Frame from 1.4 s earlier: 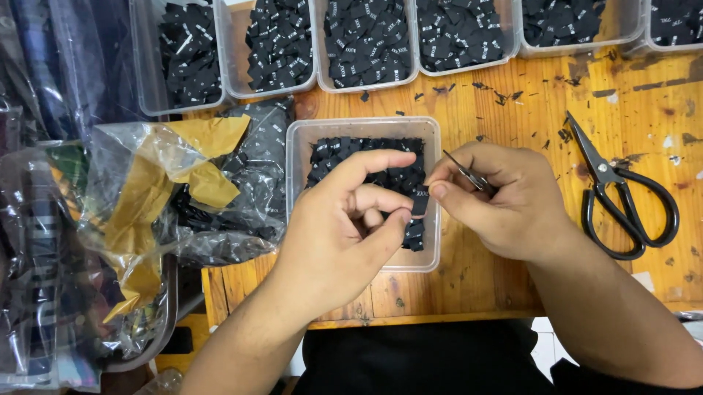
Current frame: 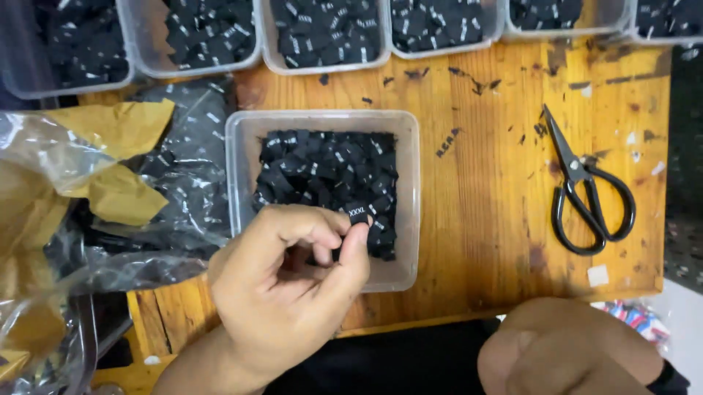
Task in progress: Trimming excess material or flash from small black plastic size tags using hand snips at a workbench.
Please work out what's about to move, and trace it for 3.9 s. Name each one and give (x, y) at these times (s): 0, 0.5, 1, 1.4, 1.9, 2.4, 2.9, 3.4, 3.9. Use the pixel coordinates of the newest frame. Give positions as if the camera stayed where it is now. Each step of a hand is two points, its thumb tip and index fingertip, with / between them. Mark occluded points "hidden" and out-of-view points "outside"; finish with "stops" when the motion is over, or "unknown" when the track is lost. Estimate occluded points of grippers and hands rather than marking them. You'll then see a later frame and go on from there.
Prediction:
black XXXL size tag: (357, 214) (328, 194) (287, 201) (353, 228) (399, 234) (367, 231) (368, 233) (370, 239) (324, 235)
small black thread snips: hidden hidden hidden (488, 205) (489, 222) (464, 220) (461, 218) (455, 221) (396, 237)
left hand: (362, 225)/(334, 254) (337, 203)/(315, 203) (298, 222)/(302, 221) (320, 268)/(352, 231) (370, 271)/(379, 214) (359, 244)/(362, 225) (362, 244)/(359, 227) (370, 250)/(362, 211) (326, 242)/(309, 208)

